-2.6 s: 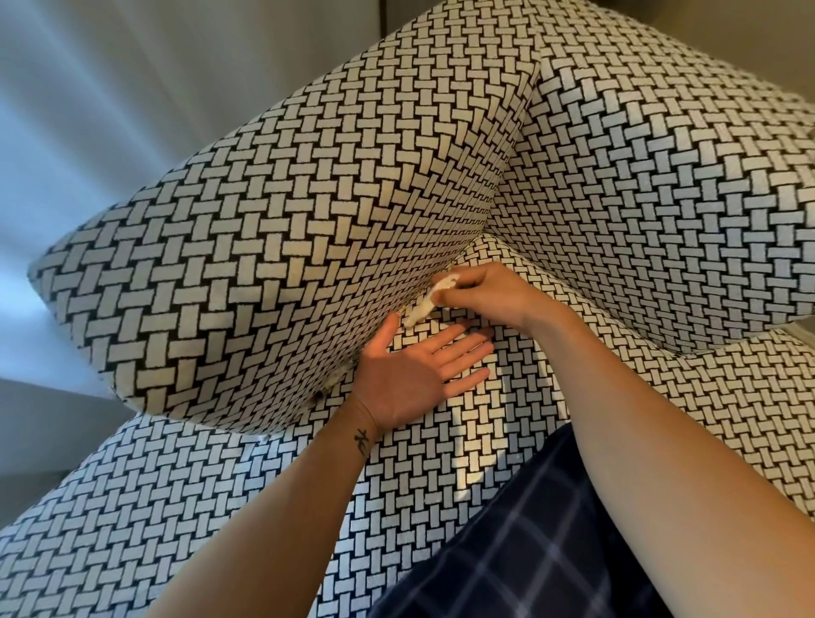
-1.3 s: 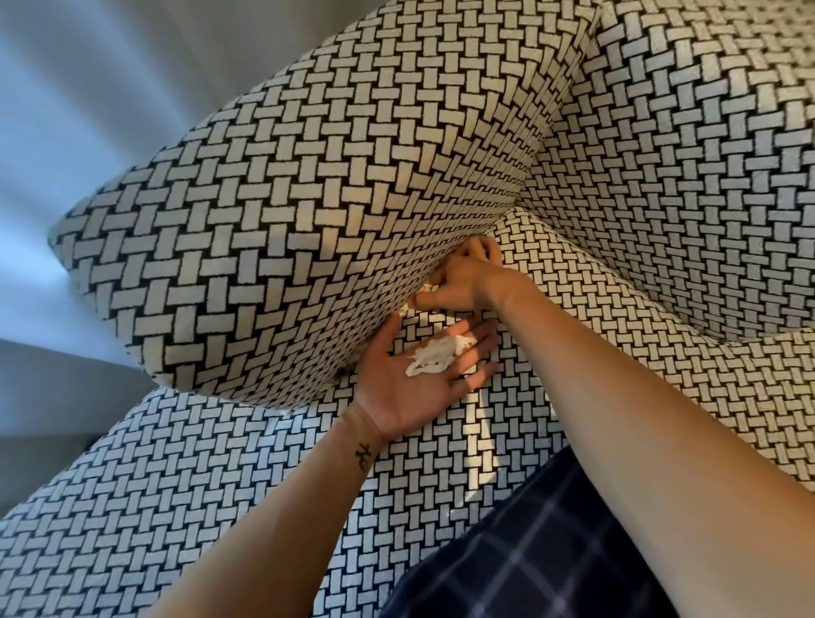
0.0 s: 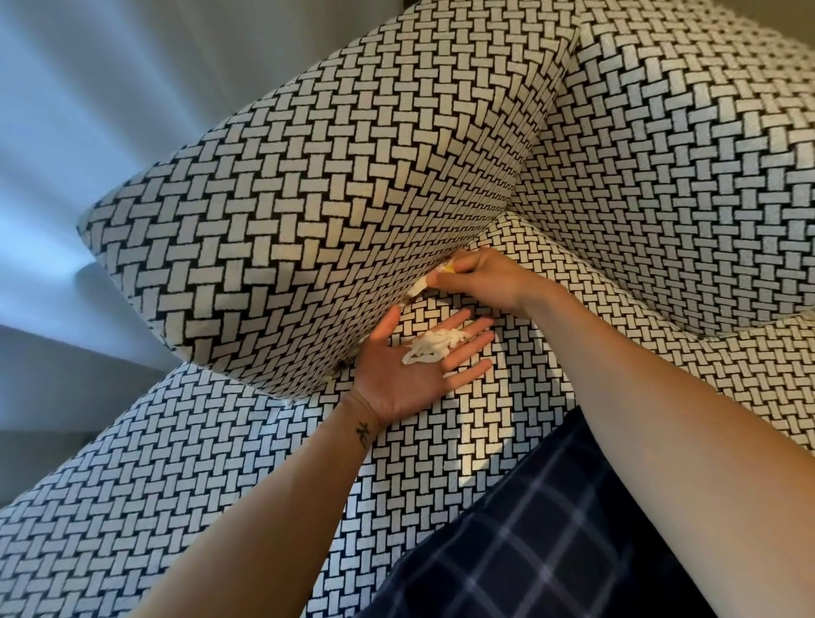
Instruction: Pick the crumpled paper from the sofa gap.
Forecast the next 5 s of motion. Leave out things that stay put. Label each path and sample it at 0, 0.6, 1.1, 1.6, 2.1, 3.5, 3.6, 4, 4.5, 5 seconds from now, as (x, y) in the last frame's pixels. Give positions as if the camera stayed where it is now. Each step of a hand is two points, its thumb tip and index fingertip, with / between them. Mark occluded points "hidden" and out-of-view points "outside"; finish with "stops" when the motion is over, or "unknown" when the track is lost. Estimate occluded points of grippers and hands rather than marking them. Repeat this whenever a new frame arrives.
crumpled white, yellow and pink paper scraps: (433, 345) (432, 340) (419, 356) (412, 368) hidden (408, 372) (407, 376) (390, 386) (384, 394) (386, 392)
left hand: (409, 309)/(467, 334) (431, 339)/(465, 337) (419, 356)/(445, 344) (407, 360)/(428, 352) unknown
right hand: (428, 279)/(429, 285) (454, 359)/(440, 324) (441, 339)/(426, 314) (412, 331)/(410, 311) (412, 308)/(407, 287) (404, 356)/(393, 346) (409, 366)/(396, 355) (399, 350)/(384, 333) (374, 332)/(397, 326) (364, 335)/(379, 320)

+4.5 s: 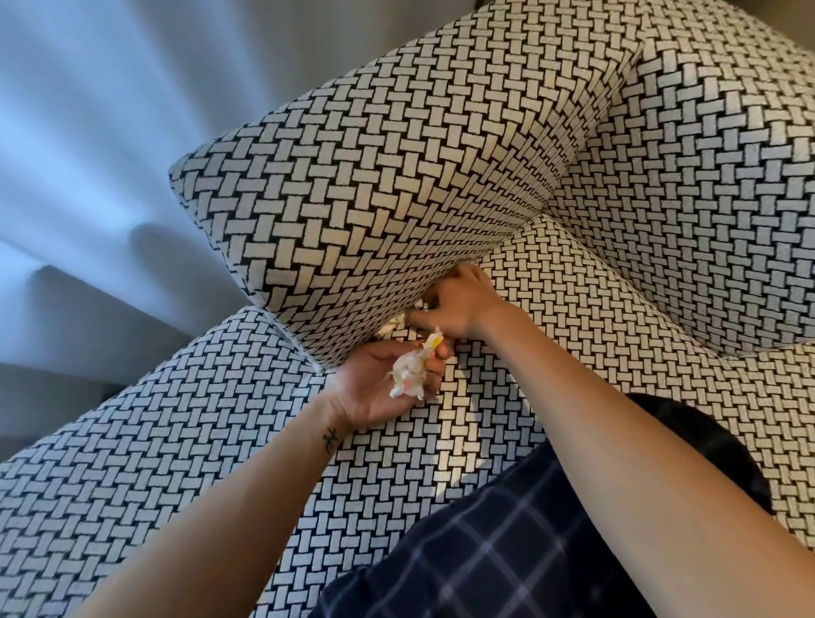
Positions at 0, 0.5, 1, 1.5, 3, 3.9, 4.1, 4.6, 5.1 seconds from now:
crumpled white, yellow and pink paper scraps: (413, 371) (414, 370) (416, 368) (418, 367) (417, 367) (430, 377) (435, 377) (448, 363) (456, 358)
left hand: (429, 358)/(449, 354) (425, 354)/(457, 353) (432, 356)/(459, 357) (427, 354)/(454, 353) (432, 356)/(456, 353) (444, 352)/(466, 357) (445, 356)/(461, 350) (461, 350)/(472, 337) (465, 340)/(475, 331)
right hand: (407, 313)/(426, 312) (397, 315)/(409, 304) (405, 305)/(409, 316) (415, 308)/(414, 305) (421, 300)/(420, 303) (452, 370)/(425, 348) (455, 348)/(441, 309) (490, 342)/(484, 342) (503, 344)/(489, 339)

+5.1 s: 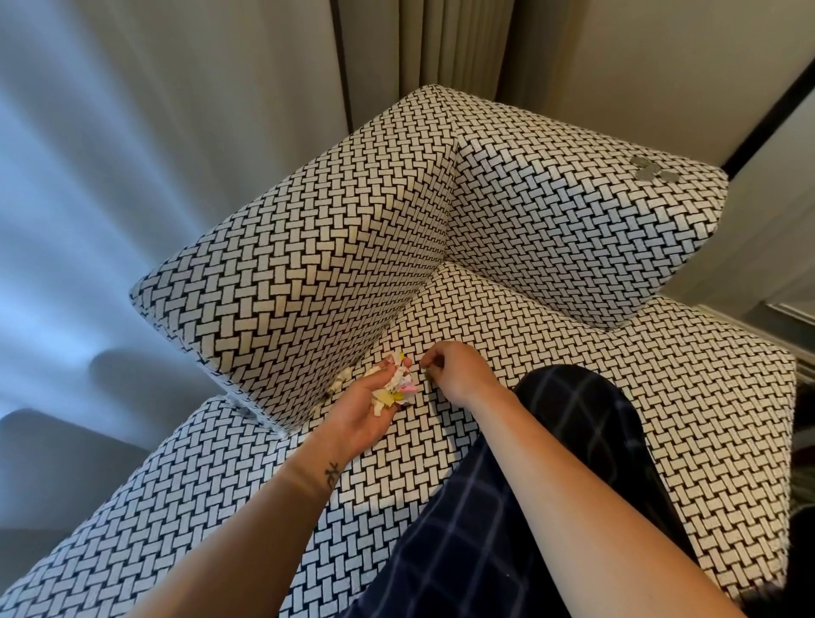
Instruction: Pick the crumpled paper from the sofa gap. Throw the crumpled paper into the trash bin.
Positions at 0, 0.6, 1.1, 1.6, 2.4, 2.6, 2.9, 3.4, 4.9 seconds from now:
crumpled white, yellow and pink paper scraps: (396, 386) (411, 367) (515, 275) (613, 156) (640, 148) (644, 151) (674, 163) outside outside
small silver coin: hidden (432, 344) (542, 261) (662, 159) hidden hidden hidden hidden hidden
left hand: (399, 368)/(406, 360) (407, 352)/(417, 349) (515, 271)/(516, 256) (608, 144)/(606, 130) (635, 135)/(631, 120) (635, 139)/(629, 124) (673, 151)/(671, 137) outside outside
right hand: (434, 365)/(422, 365) (439, 345)/(441, 337) (555, 261)/(538, 252) (681, 159)/(665, 144) (696, 165)/(670, 155) (706, 166)/(680, 153) (725, 164)/(706, 154) outside outside

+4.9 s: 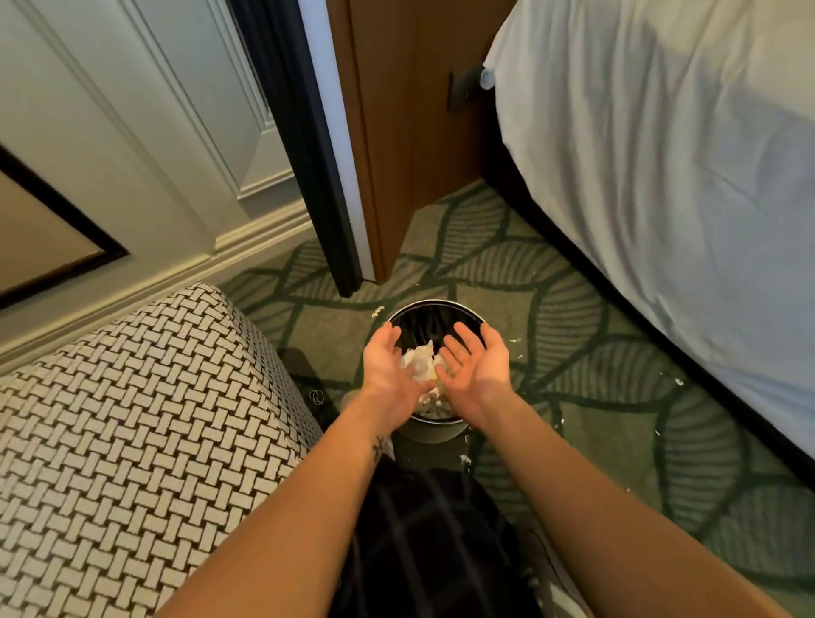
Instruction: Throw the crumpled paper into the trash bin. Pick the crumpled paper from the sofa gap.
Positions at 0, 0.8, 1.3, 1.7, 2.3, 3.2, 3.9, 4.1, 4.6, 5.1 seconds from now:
left hand: (392, 327)/(402, 332) (128, 372)/(219, 344) outside outside outside outside outside outside outside unknown
right hand: (478, 326)/(452, 324) (302, 302)/(252, 308) outside unknown

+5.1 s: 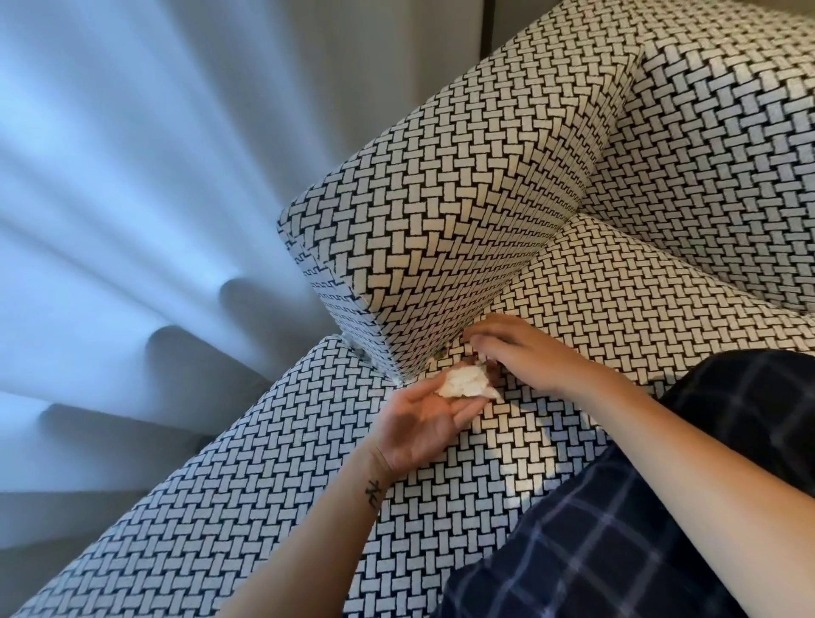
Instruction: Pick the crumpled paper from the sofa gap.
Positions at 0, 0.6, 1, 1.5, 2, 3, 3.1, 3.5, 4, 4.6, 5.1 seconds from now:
crumpled white tissue: (467, 382) (457, 390) (458, 393) (459, 395) (487, 374) outside outside outside outside outside outside
small silver coin: hidden hidden hidden hidden (503, 348) outside outside outside hidden hidden hidden
left hand: (461, 384)/(477, 375) (434, 365)/(476, 383) (459, 377)/(494, 382) (456, 382)/(483, 387) (475, 355)/(503, 369) outside outside outside outside outside outside
right hand: (468, 340)/(457, 329) (431, 349)/(444, 345) (441, 343)/(440, 343) (453, 352)/(453, 350) (504, 341)/(497, 345) outside outside outside outside outside outside

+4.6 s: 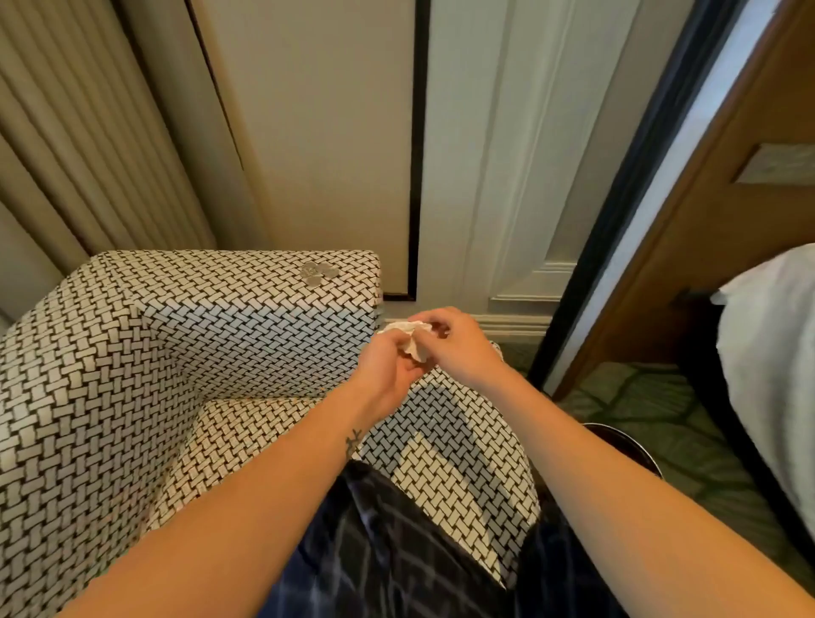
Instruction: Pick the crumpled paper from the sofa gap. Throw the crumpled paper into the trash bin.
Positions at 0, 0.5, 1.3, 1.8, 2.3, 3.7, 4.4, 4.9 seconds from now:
crumpled white tissue: (410, 335) (571, 414) (626, 452) (615, 488) hidden hidden hidden hidden
left hand: (412, 340)/(428, 328) (572, 413)/(576, 423) (613, 459)/(620, 453) (597, 432)/(595, 436) (471, 384)/(490, 390) outside outside outside
right hand: (415, 330)/(408, 320) (584, 417)/(580, 414) (638, 470)/(637, 455) (623, 459)/(619, 441) (496, 395)/(491, 380) outside outside outside

